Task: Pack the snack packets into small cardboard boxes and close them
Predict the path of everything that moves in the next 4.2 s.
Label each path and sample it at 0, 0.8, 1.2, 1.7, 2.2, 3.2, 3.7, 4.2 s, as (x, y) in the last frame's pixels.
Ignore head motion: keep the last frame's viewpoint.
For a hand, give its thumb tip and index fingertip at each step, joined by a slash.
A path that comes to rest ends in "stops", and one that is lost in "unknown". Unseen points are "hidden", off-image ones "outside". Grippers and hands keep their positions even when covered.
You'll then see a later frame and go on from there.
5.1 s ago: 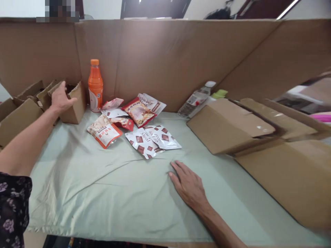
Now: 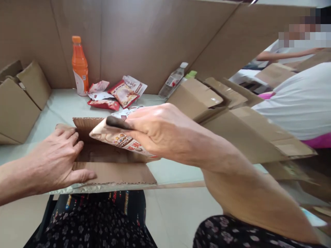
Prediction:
small cardboard box: (109, 157) (106, 157) (108, 149) (112, 154) (113, 156) hidden hidden (114, 160)
orange and white snack packet: (120, 140) hidden hidden (116, 157) stops
red snack packet: (104, 105) (104, 105) (104, 105) (104, 105) (107, 95) (103, 113) stops
left hand: (98, 174)/(81, 155) (93, 184)/(94, 168) (85, 165)/(100, 160) (83, 171)/(101, 160) (83, 172)/(103, 162) unknown
right hand: (123, 129)/(128, 140) (107, 156)/(103, 158) (105, 155)/(104, 157) (125, 103)/(121, 104) (119, 102)/(118, 100) (132, 90)/(130, 90) (138, 78)/(140, 77) unknown

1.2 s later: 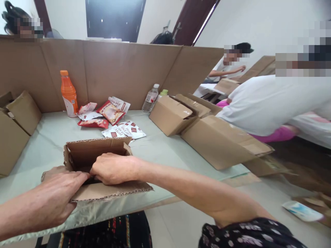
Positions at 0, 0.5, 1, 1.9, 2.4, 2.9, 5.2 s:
small cardboard box: (101, 171) (105, 176) (107, 178) hidden hidden (108, 183) (106, 194)
red snack packet: (94, 123) (94, 123) (97, 117) (96, 132) stops
white Super Meal packet: (119, 105) (119, 105) (119, 105) (119, 105) (120, 101) hidden (84, 179)
white Super Meal packet: (131, 130) (131, 130) (131, 130) (131, 130) (131, 130) hidden (122, 140)
left hand: (78, 194)/(93, 185) (76, 201)/(94, 186) (76, 203)/(97, 187) unknown
right hand: (98, 179)/(98, 181) (114, 123)/(110, 124) (109, 122)/(108, 121) (119, 111)/(118, 111) (123, 100)/(125, 99) unknown

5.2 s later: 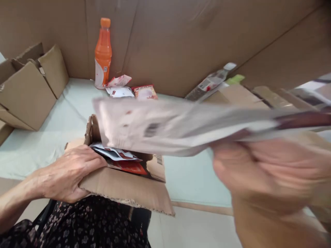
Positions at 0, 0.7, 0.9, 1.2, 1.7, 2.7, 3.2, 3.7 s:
small cardboard box: (127, 176) (125, 164) (126, 164) (125, 151) (125, 148) (122, 150) (114, 141) (197, 172)
white Super Meal packet: (176, 127) (110, 143) (104, 146) (107, 147) (115, 144) hidden hidden hidden
left hand: (87, 181)/(107, 172) (90, 181)/(106, 173) (91, 181)/(106, 172) (81, 178)/(95, 166) unknown
right hand: (197, 147)/(185, 153) (122, 152)/(113, 141) (110, 148)/(106, 150) (111, 148)/(106, 149) (121, 115)/(116, 115) (145, 180)/(143, 148) (132, 162)/(127, 139) (224, 213)/(231, 183)

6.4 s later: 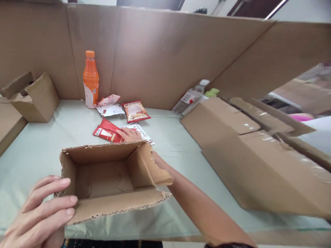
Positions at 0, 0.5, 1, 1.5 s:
cardboard box with torn flaps: (111, 180) (108, 176) (101, 164) (101, 164)
red snack packet: (109, 132) (142, 120) (213, 193) outside
left hand: (53, 216)/(75, 215) (55, 199)/(69, 200) unknown
right hand: (120, 143)/(117, 132) (150, 130)/(145, 126) (210, 202)/(197, 191) outside/(191, 233)

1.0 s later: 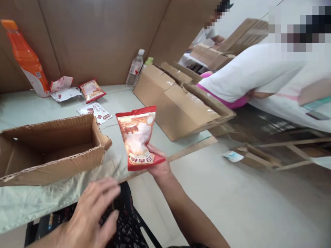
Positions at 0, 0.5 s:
red snack packet: (139, 138) (159, 172)
right hand: (142, 146)/(136, 142) (153, 184)/(133, 170)

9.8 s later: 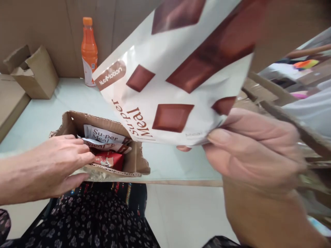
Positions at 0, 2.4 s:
cardboard box with torn flaps: (103, 148) (95, 151)
white Super Meal packet: (178, 72) (90, 140)
left hand: (90, 175)/(93, 170) (49, 146)/(63, 129)
right hand: (198, 127)/(194, 126) (109, 147)/(100, 151)

